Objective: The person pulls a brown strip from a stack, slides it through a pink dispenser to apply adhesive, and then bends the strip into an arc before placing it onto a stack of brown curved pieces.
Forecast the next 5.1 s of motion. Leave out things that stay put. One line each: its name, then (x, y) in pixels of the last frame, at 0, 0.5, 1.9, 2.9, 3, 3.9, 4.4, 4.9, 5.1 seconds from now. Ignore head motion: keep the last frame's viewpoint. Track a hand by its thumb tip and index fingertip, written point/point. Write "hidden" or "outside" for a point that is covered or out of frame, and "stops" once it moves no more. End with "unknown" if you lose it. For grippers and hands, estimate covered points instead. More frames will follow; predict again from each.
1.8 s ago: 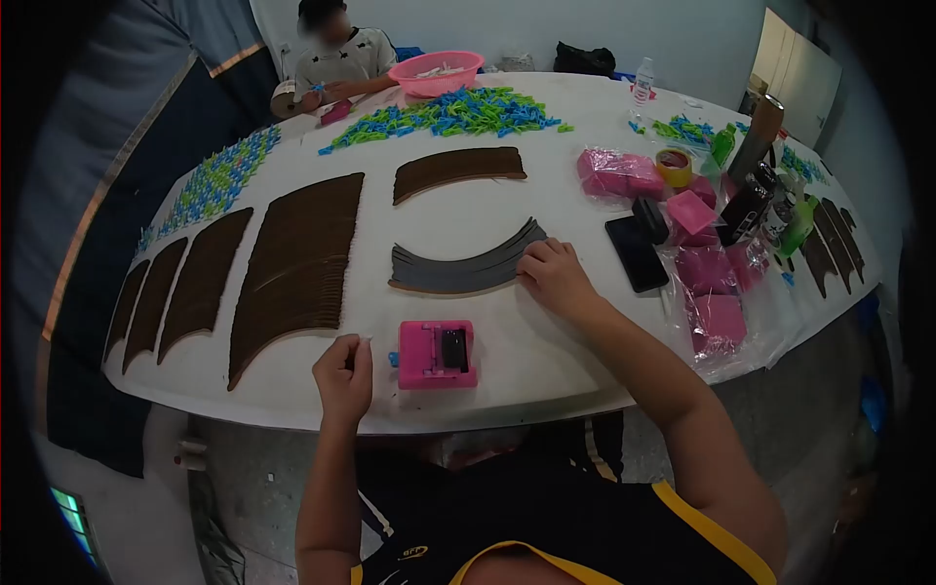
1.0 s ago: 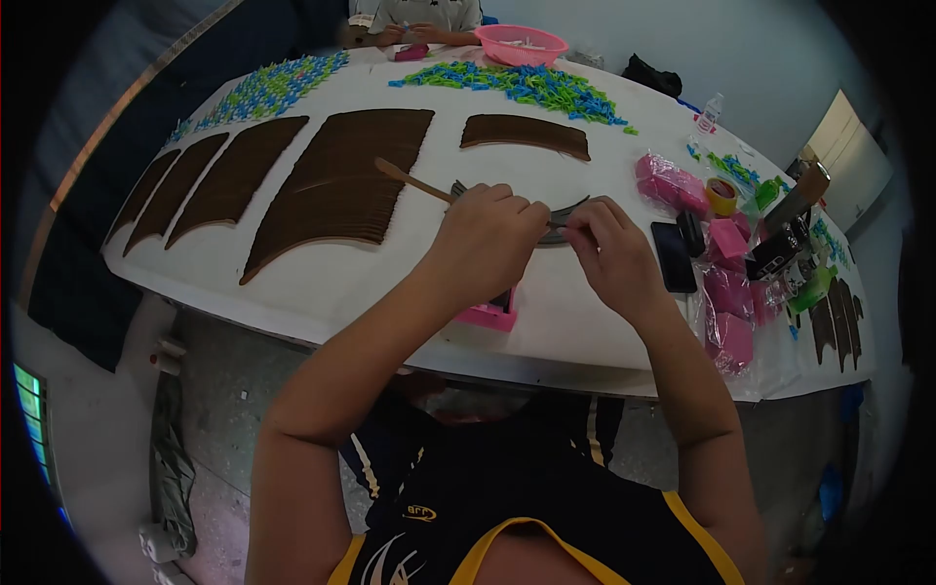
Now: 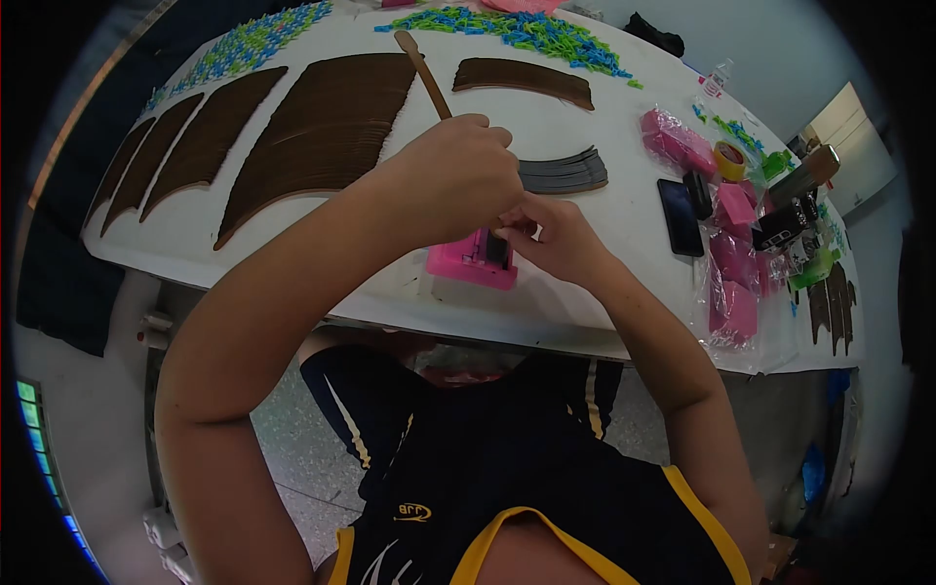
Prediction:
brown curved strip: (465, 149) (464, 155) (456, 223) (563, 247) (567, 249) (619, 216) (610, 207) (580, 134) (586, 87)
left hand: (477, 196)/(476, 205) (472, 194)/(472, 203) (471, 234)/(482, 231) (466, 231)/(492, 227) (468, 231)/(495, 226) (511, 232)/(524, 223) (495, 198)/(506, 183) (454, 178)/(453, 163) (494, 195)/(492, 177)
right hand: (504, 233)/(504, 219) (501, 232)/(499, 215) (538, 248)/(526, 240) (652, 279)/(648, 271) (653, 281)/(649, 272) (733, 212)/(727, 196) (724, 218)/(720, 213) (670, 244)/(669, 234) (634, 219)/(636, 205)

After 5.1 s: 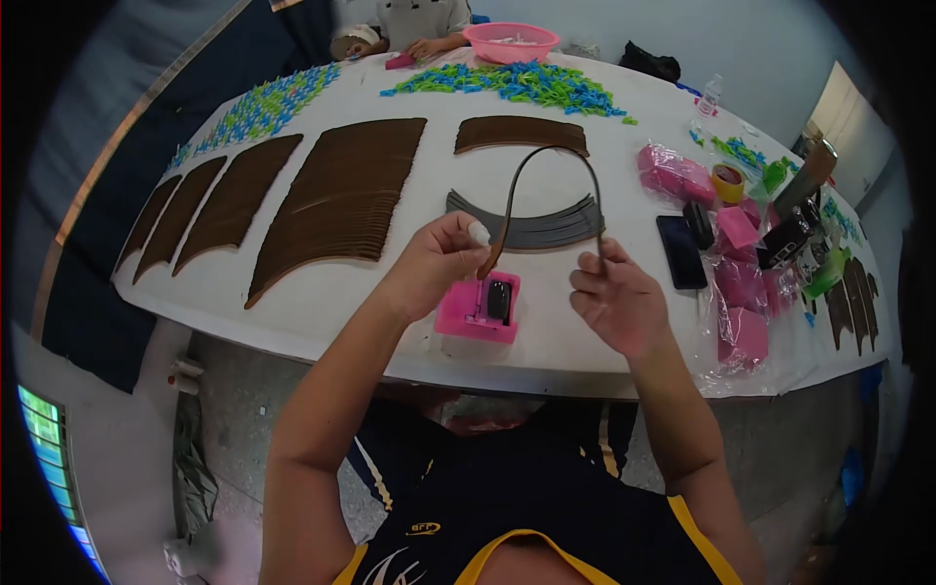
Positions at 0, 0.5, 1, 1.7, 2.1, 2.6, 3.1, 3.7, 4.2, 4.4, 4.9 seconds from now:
brown curved strip: (556, 146) (551, 158) (561, 135) (532, 134) (525, 147) (523, 157) (524, 155) stops
left hand: (485, 258)/(481, 242) (424, 242)/(420, 224) (422, 181)/(430, 170) (497, 149)/(498, 139) (514, 162)/(518, 159) (516, 188)/(508, 174) (518, 184)/(510, 169) (522, 176)/(512, 160) (524, 176)/(512, 157) (523, 176)/(513, 157) (513, 182)/(495, 166)
right hand: (614, 266)/(614, 252) (659, 253)/(656, 231) (668, 199)/(671, 183) (606, 143)/(605, 137) (589, 148)/(591, 144) (585, 175)/(587, 170) (565, 198)/(578, 178) (560, 185)/(578, 166) stops

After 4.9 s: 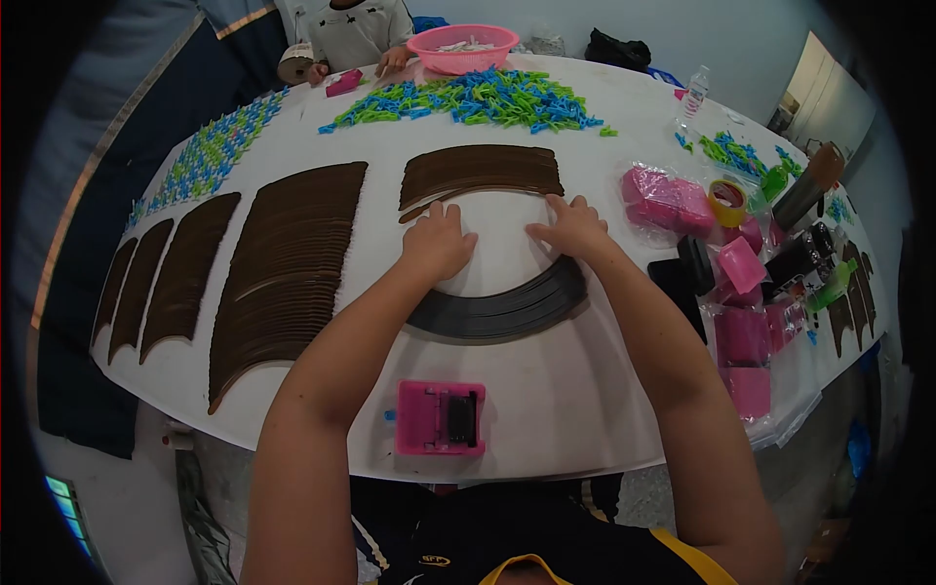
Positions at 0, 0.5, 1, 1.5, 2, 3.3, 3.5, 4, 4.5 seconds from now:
brown curved strip: (497, 338) (497, 338) (497, 338) (497, 338) (482, 339) (478, 344) (482, 345) (467, 340) (482, 339)
left hand: (472, 239)/(450, 218) (472, 239)/(449, 214) (472, 239)/(449, 215) (459, 276)/(448, 261) (364, 389)/(361, 383) (348, 442)/(340, 435) (342, 438)/(334, 431) (341, 425)/(335, 423) (329, 404)/(330, 411)
right hand: (529, 232)/(551, 200) (530, 233)/(550, 197) (529, 234)/(550, 198) (534, 331)/(535, 313) (541, 329)/(541, 323) (541, 338)/(536, 314) (541, 338)/(536, 316) (523, 340)/(525, 330) (525, 336)/(530, 333)

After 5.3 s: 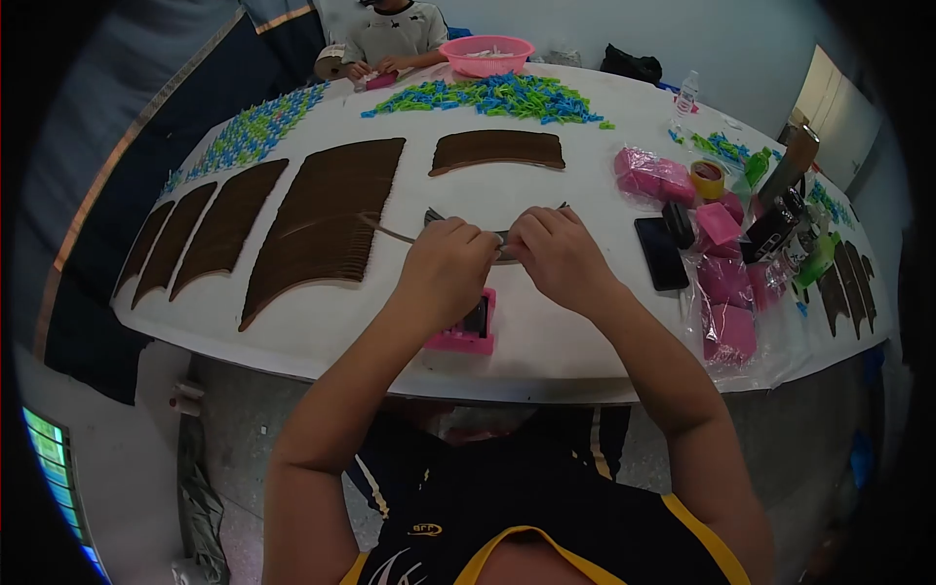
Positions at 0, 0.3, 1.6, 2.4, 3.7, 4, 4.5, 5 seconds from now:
brown curved strip: (450, 250) (422, 254) (416, 247) (421, 303) (536, 312) (553, 304) (591, 271) (545, 257)
left hand: (487, 254)/(490, 249) (443, 264)/(440, 262) (429, 281)/(434, 288) (446, 314)/(454, 309) (450, 311)/(467, 307) (460, 310)/(477, 306) (508, 307)/(510, 300) (435, 267)/(441, 255)
right hand: (515, 246)/(520, 240) (528, 270)/(532, 262) (473, 305)/(472, 293) (508, 312)/(496, 308) (635, 324)/(629, 319) (657, 309)/(651, 302) (713, 243)/(705, 231) (676, 296)/(672, 287)

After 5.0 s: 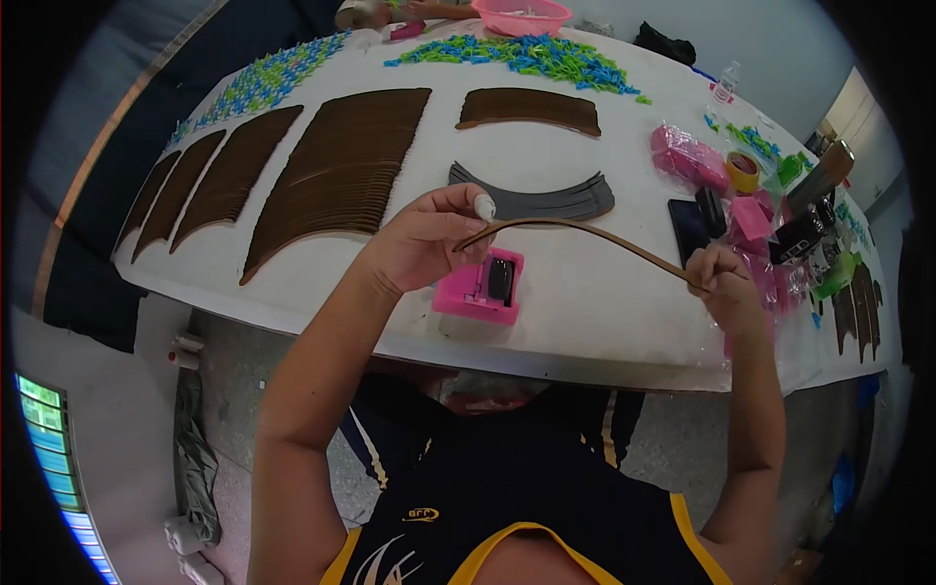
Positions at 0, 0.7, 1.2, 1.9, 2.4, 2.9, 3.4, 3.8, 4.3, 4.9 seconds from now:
brown curved strip: (592, 228) (578, 105) (584, 87) (552, 107) (533, 120) (531, 130) (532, 130) (530, 128) (533, 125) (535, 121)
left hand: (471, 227)/(479, 213) (434, 186)/(438, 167) (426, 122)/(435, 110) (491, 124)/(498, 116) (512, 142)/(516, 137) (517, 169)/(520, 156) (524, 163)/(518, 148) (525, 155)/(517, 140) stops
right hand: (714, 288)/(711, 278) (698, 222)/(694, 192) (690, 168)/(691, 152) (635, 133)/(633, 126) (607, 133)/(606, 132) (599, 152)/(601, 152) (595, 161)/(597, 158) (592, 158)/(594, 153) (584, 173)/(594, 153) (570, 165)/(590, 146)

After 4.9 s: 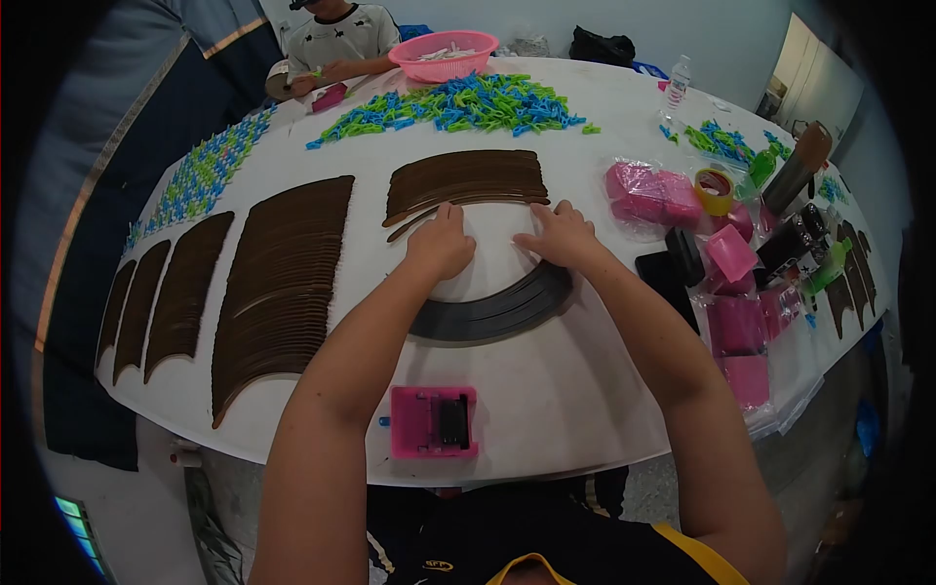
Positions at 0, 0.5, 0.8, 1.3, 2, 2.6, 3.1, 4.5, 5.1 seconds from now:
brown curved strip: (484, 339) (484, 339) (484, 339) (484, 339) (484, 339) (484, 339) (473, 338) (359, 376) (374, 346)
left hand: (465, 240)/(454, 217) (465, 238)/(453, 216) (466, 238)/(453, 215) (447, 255)/(425, 234) (446, 252)/(419, 232) (393, 293)/(387, 286) (352, 424)/(348, 416) (401, 415)/(403, 416) (403, 412)/(404, 421)
right hand: (516, 242)/(536, 208) (515, 240)/(535, 205) (516, 240)/(535, 204) (518, 241)/(535, 204) (518, 241)/(535, 204) (532, 252)/(540, 222) (529, 331)/(531, 328) (460, 422)/(460, 415) (455, 416)/(444, 405)

